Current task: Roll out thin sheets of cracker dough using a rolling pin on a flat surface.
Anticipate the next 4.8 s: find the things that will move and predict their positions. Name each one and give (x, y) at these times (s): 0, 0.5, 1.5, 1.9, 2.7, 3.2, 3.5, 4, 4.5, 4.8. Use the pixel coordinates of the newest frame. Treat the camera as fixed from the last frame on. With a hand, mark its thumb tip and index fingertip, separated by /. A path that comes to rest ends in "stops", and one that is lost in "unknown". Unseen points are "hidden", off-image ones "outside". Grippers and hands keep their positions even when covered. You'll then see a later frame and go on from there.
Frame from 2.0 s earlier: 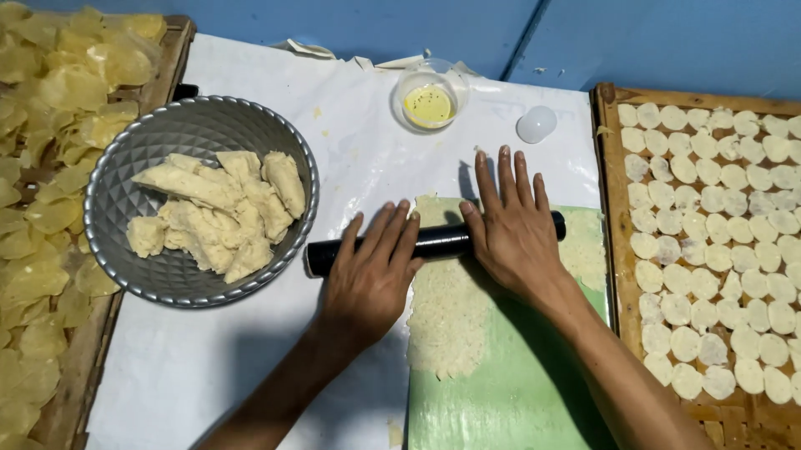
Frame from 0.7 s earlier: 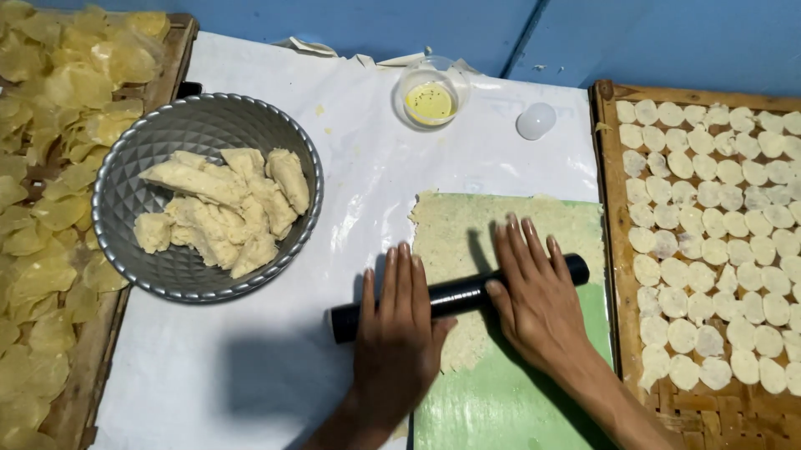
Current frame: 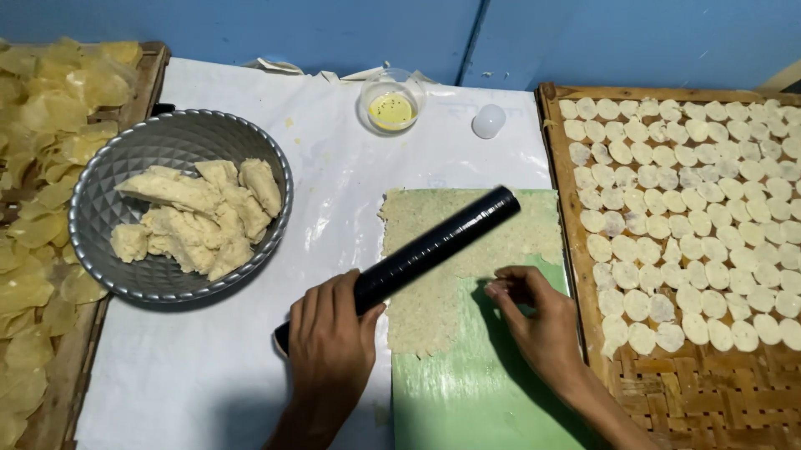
black rolling pin: (398, 270) (378, 262) (438, 289) (424, 264) (403, 249) (425, 238) (425, 239) (425, 239) (431, 243) (422, 250)
green plastic mat: (482, 319) (482, 319) (482, 319) (475, 319) (419, 289) stops
small piece of dough: hidden hidden hidden hidden hidden hidden hidden hidden (214, 205) (490, 164)
left hand: (382, 303)/(357, 272) (364, 298)/(340, 272) (400, 309)/(424, 280) (399, 298)/(393, 252) (384, 228)/(371, 207) (389, 220)/(378, 198) (402, 215)/(383, 196) (395, 216)/(379, 199) (407, 231)/(397, 213) (400, 234)/(383, 213)
right hand: (489, 294)/(498, 277) (469, 293)/(462, 275) (475, 341)/(457, 312) (485, 448)/(474, 395) (435, 197)/(431, 189) (274, 200)/(272, 178) (237, 222)/(214, 184) (132, 212)/(119, 206) (191, 203)/(194, 177) (474, 173)/(487, 164)

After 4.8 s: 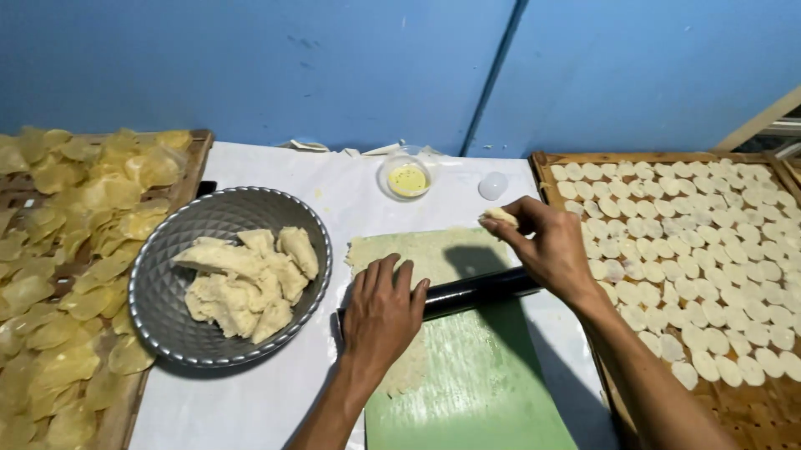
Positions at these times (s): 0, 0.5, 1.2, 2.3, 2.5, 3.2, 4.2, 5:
black rolling pin: (448, 297) (444, 243) (449, 291) (440, 302) (436, 296) (441, 318) (443, 304) (450, 339)
small piece of dough: (501, 217) (528, 255) (444, 326) (453, 366) stops
left hand: (427, 284)/(410, 265) (427, 283)/(409, 251) (430, 322)/(429, 279) (428, 302)/(413, 266) (419, 279)/(401, 238) (434, 319)/(406, 278) (428, 296)/(401, 259) (425, 365)/(426, 329)
right hand: (491, 226)/(500, 218) (539, 268)/(535, 252) (467, 345)/(461, 335) (445, 265)/(447, 222) (438, 244)/(447, 202) (451, 288)/(451, 247) (448, 279)/(452, 231) (473, 320)/(477, 272)

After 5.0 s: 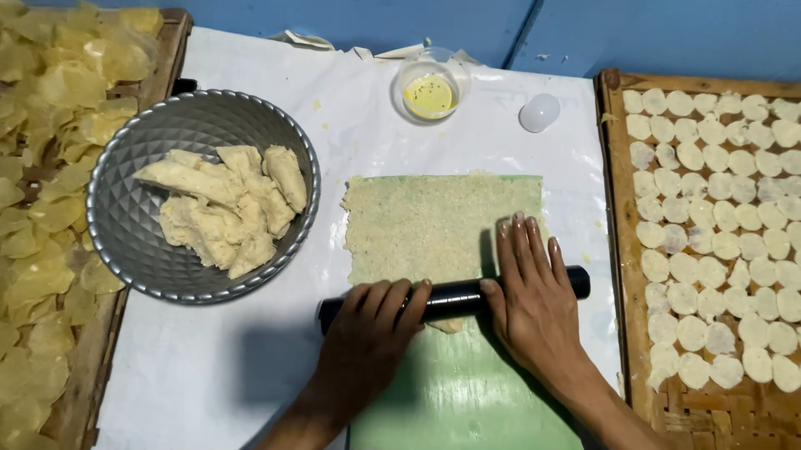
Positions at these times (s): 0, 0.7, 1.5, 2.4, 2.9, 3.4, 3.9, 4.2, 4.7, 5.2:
black rolling pin: (453, 299) (459, 302) (464, 312) (478, 283) (463, 300) (469, 278) (469, 310) (470, 330) stops
left hand: (420, 322)/(426, 285) (446, 336)/(426, 280) (402, 320)/(419, 295) (429, 321)/(425, 265) (435, 319)/(410, 260) (437, 273)/(411, 217) (428, 325)/(430, 281) (412, 348)/(435, 312) (447, 341)/(426, 285) (411, 348)/(432, 314)
right hand: (484, 280)/(500, 225) (492, 285)/(504, 230) (495, 304)/(504, 250) (514, 263)/(529, 205) (484, 285)/(496, 229) (485, 253)/(497, 198) (508, 317)/(513, 252) (497, 336)/(505, 281) (491, 325)/(502, 269) (494, 344)/(505, 283)

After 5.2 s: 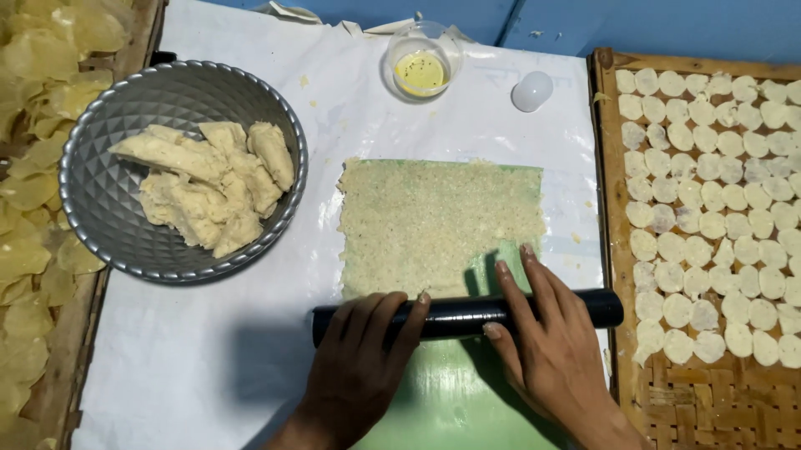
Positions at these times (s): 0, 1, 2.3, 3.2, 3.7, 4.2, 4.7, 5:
black rolling pin: (467, 318) (459, 302) (452, 245) (478, 318) (456, 236) (466, 260) (466, 264) (477, 299)
green plastic mat: (443, 299) (443, 299) (443, 299) (444, 296) (444, 277) stops
left hand: (402, 332)/(425, 297) (425, 325)/(406, 269) (415, 191)/(381, 149) (414, 322)/(432, 291) (387, 249)/(414, 222) (431, 228)/(397, 178) (433, 240)/(404, 187) (446, 322)/(419, 259)
right hand: (488, 327)/(502, 264) (478, 300)/(492, 238) (443, 192)/(462, 132) outside/(446, 411) (481, 278)/(472, 225) (455, 218)/(471, 160) (465, 228)/(475, 179) (477, 305)/(489, 246)

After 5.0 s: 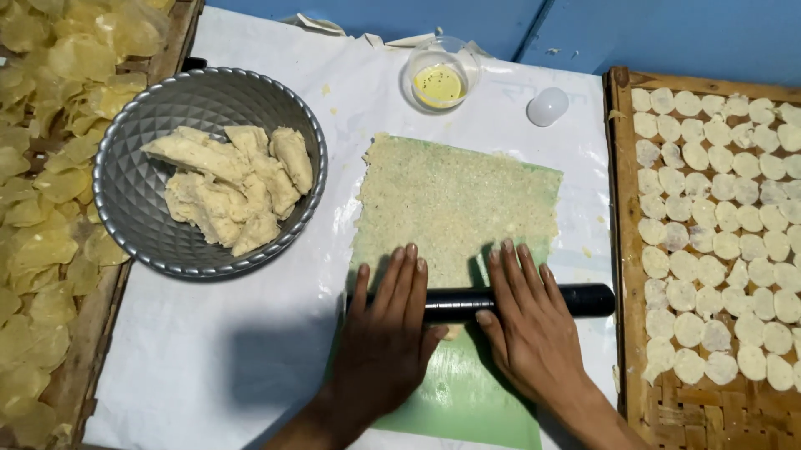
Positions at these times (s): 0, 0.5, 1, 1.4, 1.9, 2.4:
black rolling pin: (479, 304) (478, 214) (475, 280) (485, 319) (444, 257) (446, 299)
left hand: (448, 326)/(424, 263) (430, 116)/(394, 71) (398, 293)/(391, 256) (406, 340)/(422, 298) (401, 237)/(387, 202) (417, 321)/(394, 264)
right hand: (479, 311)/(491, 253) (494, 114)/(512, 71) (485, 272)/(502, 211) (534, 342)/(502, 292) (442, 215)/(458, 173) (466, 318)/(480, 258)

